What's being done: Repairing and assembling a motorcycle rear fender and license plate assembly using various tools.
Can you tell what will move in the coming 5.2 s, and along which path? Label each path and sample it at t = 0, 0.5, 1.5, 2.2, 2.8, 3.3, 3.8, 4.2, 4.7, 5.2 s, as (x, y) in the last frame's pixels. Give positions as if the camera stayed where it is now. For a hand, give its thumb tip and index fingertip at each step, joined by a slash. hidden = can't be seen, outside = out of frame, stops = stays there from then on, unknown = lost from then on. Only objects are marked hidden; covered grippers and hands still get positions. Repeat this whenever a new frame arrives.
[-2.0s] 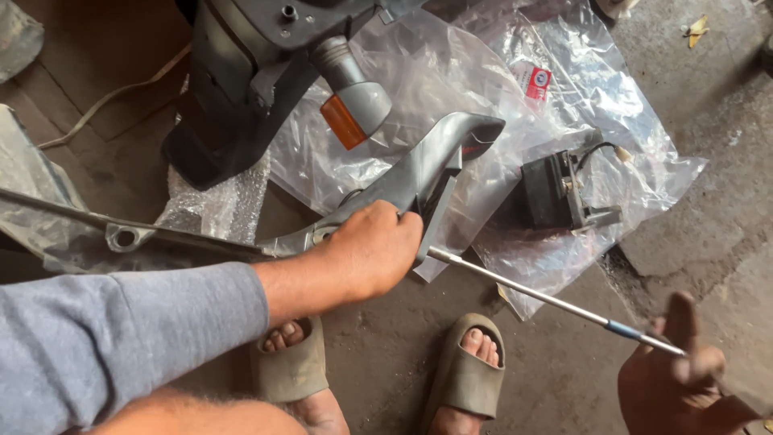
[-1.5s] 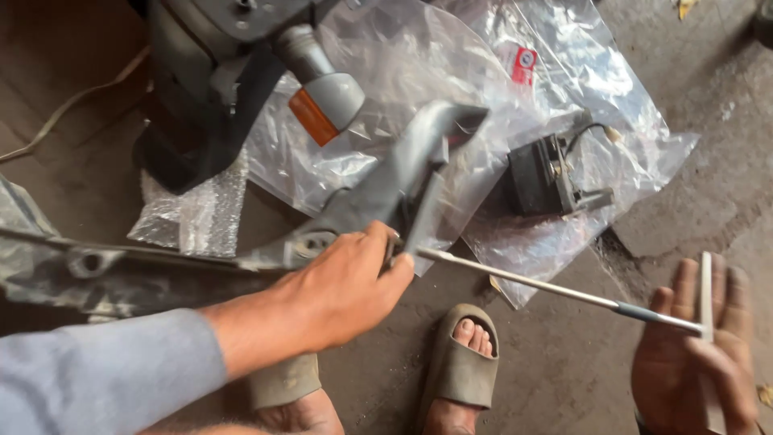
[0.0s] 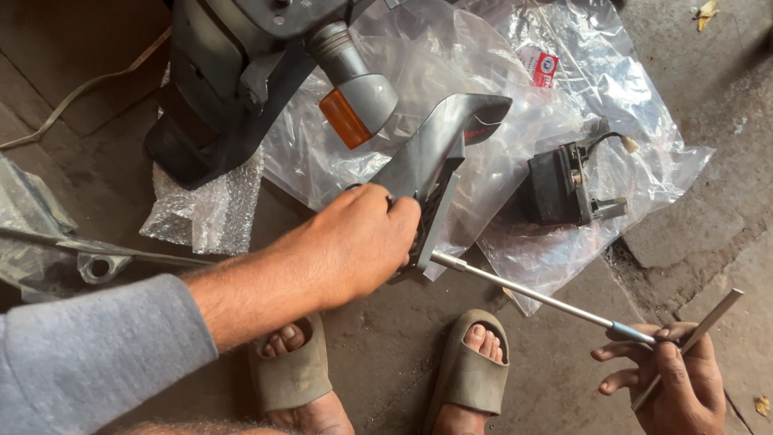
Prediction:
T-handle socket wrench with blue band: (580, 313) (585, 317) (568, 326) (581, 322) (550, 311) (558, 298) (538, 300) (567, 293) (547, 308) (562, 300)
small steel spanner: (390, 203) (394, 210) (399, 218) (394, 225) (394, 220) (394, 220) (400, 224) (400, 219) (391, 217) (386, 216)
dusty rear fender with license plate: (380, 203) (382, 205) (381, 204) (391, 196) (393, 184) (394, 188) (383, 192) stops
left hand: (396, 249)/(387, 231) (402, 243)/(391, 241) (390, 249)/(394, 240) (404, 217)/(395, 248) (407, 216)/(396, 246) (410, 216)/(402, 238) (413, 224)/(406, 230) (407, 241)/(403, 227) (408, 231)/(401, 235) (400, 242)/(399, 233)
right hand: (667, 349)/(662, 336) (673, 351)/(667, 338) (658, 346)/(631, 323) (694, 389)/(642, 295) (642, 333)/(643, 308) (712, 351)/(677, 316) (624, 332)/(607, 319) (682, 341)/(677, 304) (643, 330)/(628, 326) (659, 336)/(658, 318)

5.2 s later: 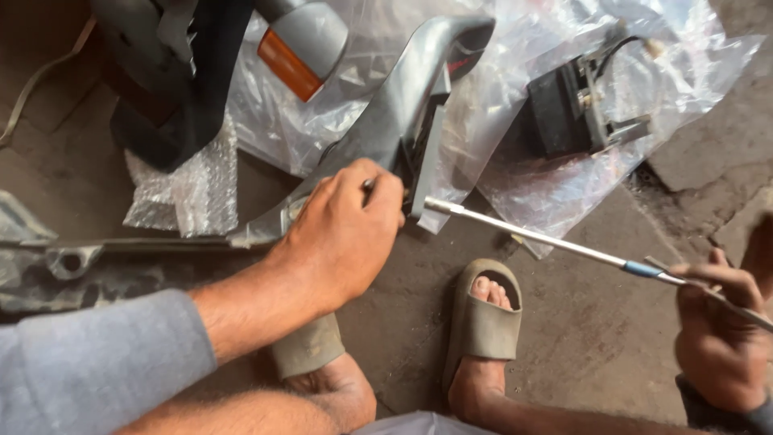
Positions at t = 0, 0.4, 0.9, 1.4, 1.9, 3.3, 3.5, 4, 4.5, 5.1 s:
T-handle socket wrench with blue band: (586, 251) (576, 247) (574, 252) (569, 256) (570, 251) (553, 260) (573, 259) (562, 261) (563, 253) (553, 255)
small steel spanner: (370, 186) (372, 193) (379, 189) (391, 189) (384, 196) (395, 192) (390, 194) (390, 188) (393, 187) (386, 186)
dusty rear fender with license plate: (355, 157) (356, 160) (373, 153) (376, 149) (367, 156) (367, 158) (362, 160) (361, 155) (363, 156) (378, 150)
left hand: (390, 212)/(388, 202) (383, 214)/(384, 204) (385, 182)/(389, 191) (396, 187)/(396, 197) (392, 198)/(393, 203) (401, 196)/(390, 196) (401, 194)/(392, 195) (395, 189)/(388, 188) (400, 192)/(385, 189) (388, 195)/(384, 191)
right hand: (704, 282)/(703, 261) (723, 277)/(720, 256) (670, 311)/(681, 250) (689, 294)/(666, 259) (678, 295)/(671, 253) (649, 284)/(631, 268) (671, 290)/(662, 267) (703, 309)/(687, 247) (651, 301)/(652, 263) (662, 304)/(652, 261)

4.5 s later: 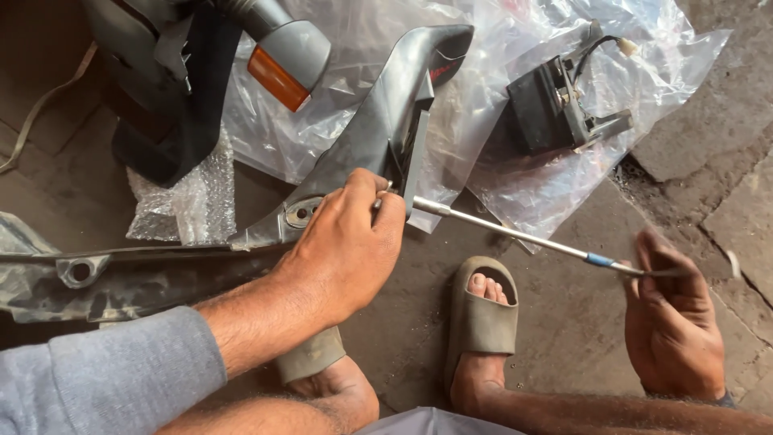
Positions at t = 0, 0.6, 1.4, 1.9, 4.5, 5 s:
T-handle socket wrench with blue band: (556, 247) (546, 249) (534, 245) (543, 240) hidden (571, 204)
small steel spanner: (382, 195) (374, 194) (345, 170) (336, 160) hidden (312, 103)
dusty rear fender with license plate: (350, 167) (364, 160) (365, 180) (359, 173) hidden (366, 129)
left hand: (388, 199)/(375, 197) (376, 203)/(374, 199) (381, 222)/(362, 203) (388, 205)/(370, 199) unknown
right hand: (644, 288)/(642, 250) (654, 290)/(642, 249) (639, 283)/(606, 253) (630, 277)/(626, 234) (706, 171)/(686, 152) (746, 228)/(710, 225)

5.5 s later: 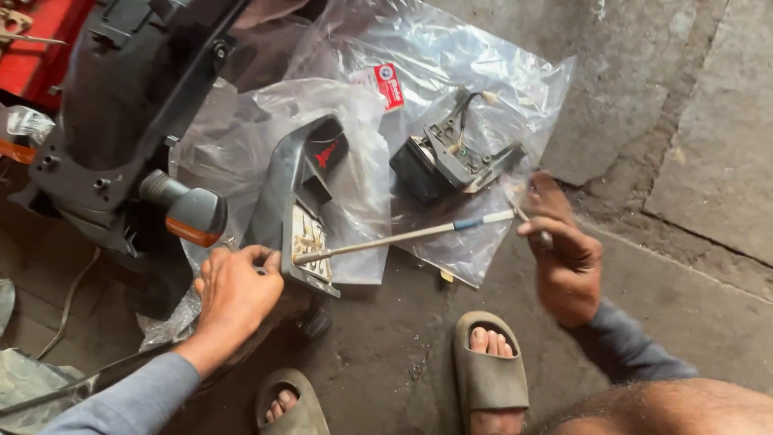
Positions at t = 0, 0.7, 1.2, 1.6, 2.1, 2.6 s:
T-handle socket wrench with blue band: (429, 232) (428, 238) (423, 276) (420, 269) (441, 237) (437, 236)
small steel spanner: (242, 254) (256, 272) (243, 266) (232, 255) (236, 260) (245, 247)
left hand: (281, 258)/(273, 256) (279, 264)/(271, 264) (268, 253)/(262, 253) (266, 253)/(260, 252) (271, 260)/(264, 258) (282, 257)/(275, 259)
right hand: (529, 236)/(522, 220) (519, 248)/(503, 209) (498, 255)/(491, 224) (502, 249)/(492, 254) (560, 225)/(534, 221) (525, 242)/(526, 205)

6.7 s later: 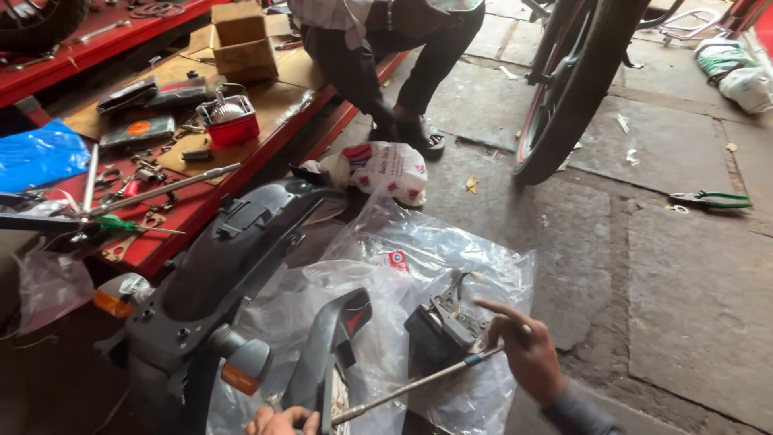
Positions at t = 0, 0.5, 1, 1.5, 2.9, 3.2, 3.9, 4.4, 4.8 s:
T-handle socket wrench with blue band: (435, 377) (426, 378) (433, 383) (437, 398) (428, 356) (425, 354) (430, 364) (433, 371) (410, 352)
small steel spanner: hidden (268, 413) (278, 422) (274, 421) (282, 422) (274, 425) (271, 420) (270, 414) (262, 417)
dusty rear fender with license plate: (320, 393) (305, 401) (314, 413) (312, 409) (314, 405) (305, 407) (304, 403) (301, 398) (293, 400)
left hand: (312, 429)/(304, 424) (308, 425)/(301, 427) (316, 432)/(308, 432) (315, 427)/(306, 426) (320, 423)/(311, 423) (316, 428)/(308, 426) (307, 416)/(301, 422) stops
right hand: (494, 324)/(472, 313) (529, 335)/(514, 320) (527, 330)/(504, 305) (506, 320)/(487, 332) (526, 312)/(505, 311) (521, 316)/(512, 307) (508, 290)/(478, 301) (504, 286)/(505, 307) (515, 298)/(484, 297)

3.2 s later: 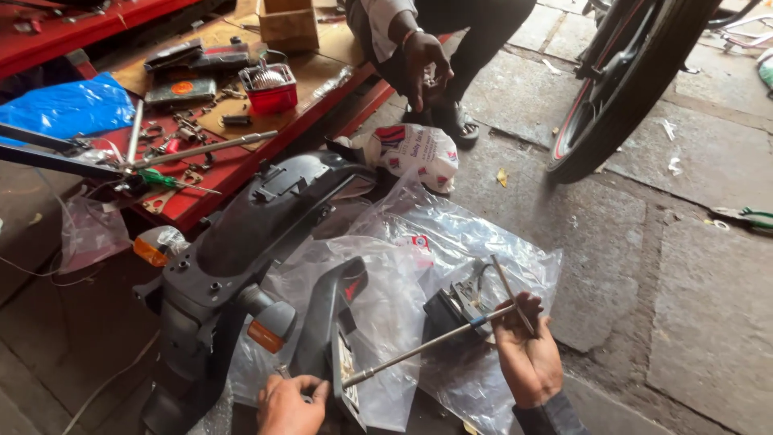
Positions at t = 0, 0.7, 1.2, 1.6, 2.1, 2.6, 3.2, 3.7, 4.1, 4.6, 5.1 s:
T-handle socket wrench with blue band: (443, 337) (449, 347) (451, 354) (430, 333) (431, 354) (437, 347) (450, 361) (433, 329) (451, 362) (434, 344) (448, 360)
left hand: (329, 389)/(321, 386) (323, 377)/(316, 381) (323, 373)/(312, 378) (323, 378)/(313, 380) (321, 375)/(312, 378) (322, 381)/(314, 383) (320, 382)/(311, 385) (317, 380)/(310, 382) (319, 376)/(310, 379) (319, 375)/(309, 378) (331, 385)/(326, 382)
right hand: (549, 315)/(541, 305) (541, 287)/(507, 293) (536, 282)/(535, 303) (546, 296)/(513, 291) (508, 318)/(497, 321) (518, 328)/(514, 304) (513, 300)/(493, 308) (548, 308)/(523, 279) (541, 293)/(528, 313) (543, 322)/(510, 316) (544, 350)/(531, 344)

